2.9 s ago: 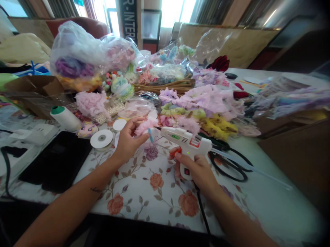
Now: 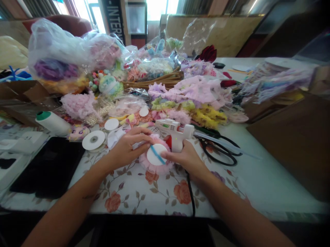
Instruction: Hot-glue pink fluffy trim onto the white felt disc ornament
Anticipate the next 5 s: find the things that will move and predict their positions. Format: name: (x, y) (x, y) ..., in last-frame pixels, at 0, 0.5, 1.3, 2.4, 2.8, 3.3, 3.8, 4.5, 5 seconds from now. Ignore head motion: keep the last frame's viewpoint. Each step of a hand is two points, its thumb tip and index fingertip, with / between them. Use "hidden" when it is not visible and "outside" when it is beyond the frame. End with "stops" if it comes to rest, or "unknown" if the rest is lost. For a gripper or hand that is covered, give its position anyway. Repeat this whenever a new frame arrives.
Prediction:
left hand: (149, 144)/(154, 143) (149, 143)/(155, 141) (149, 148)/(151, 136) (150, 146)/(151, 137) (149, 148)/(152, 138) (150, 149)/(152, 139) (146, 144)/(156, 144) (149, 143)/(156, 142) (149, 140)/(156, 138)
right hand: (159, 151)/(161, 140) (160, 151)/(162, 139) (158, 153)/(161, 143) (157, 155)/(161, 146) (157, 155)/(162, 147) (157, 156)/(161, 148) (158, 150)/(162, 142) (160, 151)/(163, 139) (161, 147)/(165, 138)

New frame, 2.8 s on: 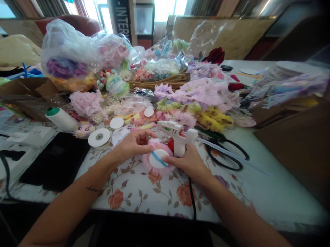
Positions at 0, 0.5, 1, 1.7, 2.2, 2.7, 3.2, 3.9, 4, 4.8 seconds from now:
white hot glue gun: (179, 135) (178, 135) (182, 133) (183, 133) (185, 132) (187, 131) (188, 130) (188, 130) (188, 129) (209, 127)
pink-trimmed white disc ornament: (159, 158) (159, 158) (161, 153) (161, 153) (163, 150) (163, 151) (164, 149) (164, 149) (165, 149) (157, 130)
left hand: (154, 148)/(157, 138) (155, 149)/(156, 139) (151, 143)/(161, 144) (154, 143)/(161, 143) (154, 140)/(162, 138) (155, 141)/(162, 139) (155, 139)/(157, 130) (156, 139)/(157, 140) (156, 140)/(158, 141) (145, 128)/(146, 128)
right hand: (162, 156)/(166, 148) (161, 156)/(165, 149) (163, 151)/(167, 143) (164, 151)/(168, 140) (166, 148)/(170, 139) (166, 149)/(172, 139) (167, 147)/(171, 138) (168, 145)/(172, 137) (168, 145)/(173, 136) (190, 132)/(186, 131)

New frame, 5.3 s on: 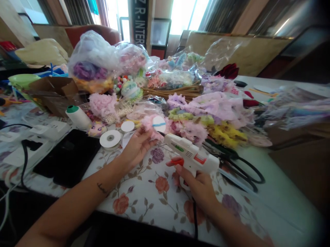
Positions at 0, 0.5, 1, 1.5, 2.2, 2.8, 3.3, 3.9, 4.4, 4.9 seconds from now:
white hot glue gun: (191, 157) (191, 156) (190, 156) (190, 156) (189, 156) (190, 156) (205, 150) (210, 143) (205, 145) (204, 146)
pink-trimmed white disc ornament: (156, 126) (159, 129) (160, 129) (160, 129) (159, 128) (161, 129) (161, 130) (178, 158) (177, 161) (175, 161)
left hand: (153, 130)/(147, 129) (158, 133)/(149, 131) (159, 135)/(152, 133) (159, 134)/(151, 132) (158, 133)/(151, 131) (161, 135)/(154, 134) (157, 132)/(152, 132) (169, 149)/(171, 147) (169, 150)/(168, 149) (170, 152)/(164, 149)
right hand: (175, 163)/(172, 163) (175, 160)/(173, 167) (175, 161)/(174, 172) (175, 161)/(176, 176) (175, 162)/(176, 175) (175, 161)/(174, 169) (190, 154)/(182, 154) (189, 151)/(193, 148) (181, 157)/(186, 152) (179, 157)/(186, 152)

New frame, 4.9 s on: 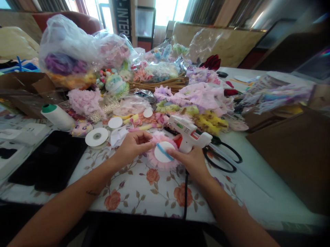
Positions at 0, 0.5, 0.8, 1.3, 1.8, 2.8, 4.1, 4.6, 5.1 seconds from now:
white hot glue gun: (189, 134) (188, 135) (189, 134) (188, 135) (190, 135) (189, 134) (188, 136) (183, 137) (179, 140)
pink-trimmed white disc ornament: (163, 152) (163, 152) (163, 151) (163, 151) (163, 153) (164, 151) (162, 152) (159, 154) (155, 160)
left hand: (158, 143)/(152, 142) (158, 144)/(152, 142) (157, 142)/(153, 141) (152, 139)/(154, 139) (156, 144)/(159, 144) (149, 134)/(155, 138) (155, 143)/(160, 141) (156, 141)/(156, 140) (144, 126)/(146, 132)
right hand: (166, 148)/(174, 142) (165, 148)/(173, 142) (166, 147)/(174, 140) (166, 146)/(174, 141) (166, 149)/(175, 142) (167, 146)/(173, 140) (165, 149)/(173, 141) (162, 151)/(170, 142) (158, 157)/(165, 147)

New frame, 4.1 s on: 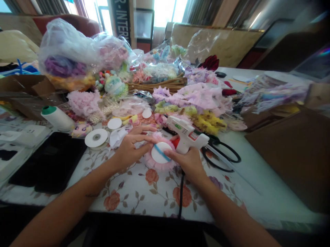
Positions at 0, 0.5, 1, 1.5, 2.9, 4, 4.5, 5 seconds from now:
white hot glue gun: (186, 136) (182, 137) (177, 140) (171, 142) (172, 138) (173, 140) stops
pink-trimmed white disc ornament: (161, 152) (158, 154) (154, 161) (150, 164) (158, 166) (152, 163) stops
left hand: (153, 143)/(158, 141) (154, 142)/(154, 141) (142, 126)/(145, 133) (148, 133)/(148, 138) (151, 134)/(150, 132) (144, 127)/(145, 132) (148, 133)/(143, 135) (143, 131)/(142, 130)
right hand: (163, 149)/(171, 141) (160, 151)/(168, 143) (157, 157)/(163, 148) (152, 162)/(159, 150) (160, 157)/(162, 147) (154, 159)/(160, 148) (152, 161)/(158, 150) (152, 161)/(159, 149)

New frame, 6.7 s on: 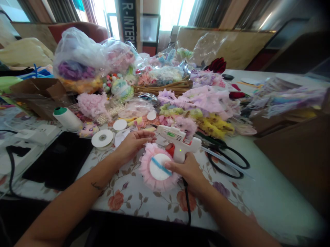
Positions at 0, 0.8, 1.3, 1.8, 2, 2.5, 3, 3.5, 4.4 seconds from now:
white hot glue gun: (180, 141) (177, 142) (182, 141) (177, 143) (178, 145) (182, 142) (216, 133) (202, 135) (195, 137)
pink-trimmed white disc ornament: (160, 167) (157, 167) (161, 162) (155, 166) (155, 167) (159, 164) (187, 146) (176, 151) (167, 149)
left hand: (155, 139)/(155, 134) (146, 140)/(148, 141) (141, 129)/(142, 128) (152, 135)/(150, 140) (150, 134)/(146, 142) (136, 124)/(137, 133) (140, 123)/(139, 132) (142, 128)/(143, 124) (166, 151)/(164, 137)
right hand: (162, 163)/(166, 149) (159, 165)/(163, 150) (163, 158)/(167, 147) (158, 162)/(164, 151) (158, 163)/(164, 151) (162, 161)/(168, 148) (190, 141)/(193, 134) (180, 146)/(185, 138) (172, 148)/(179, 142)

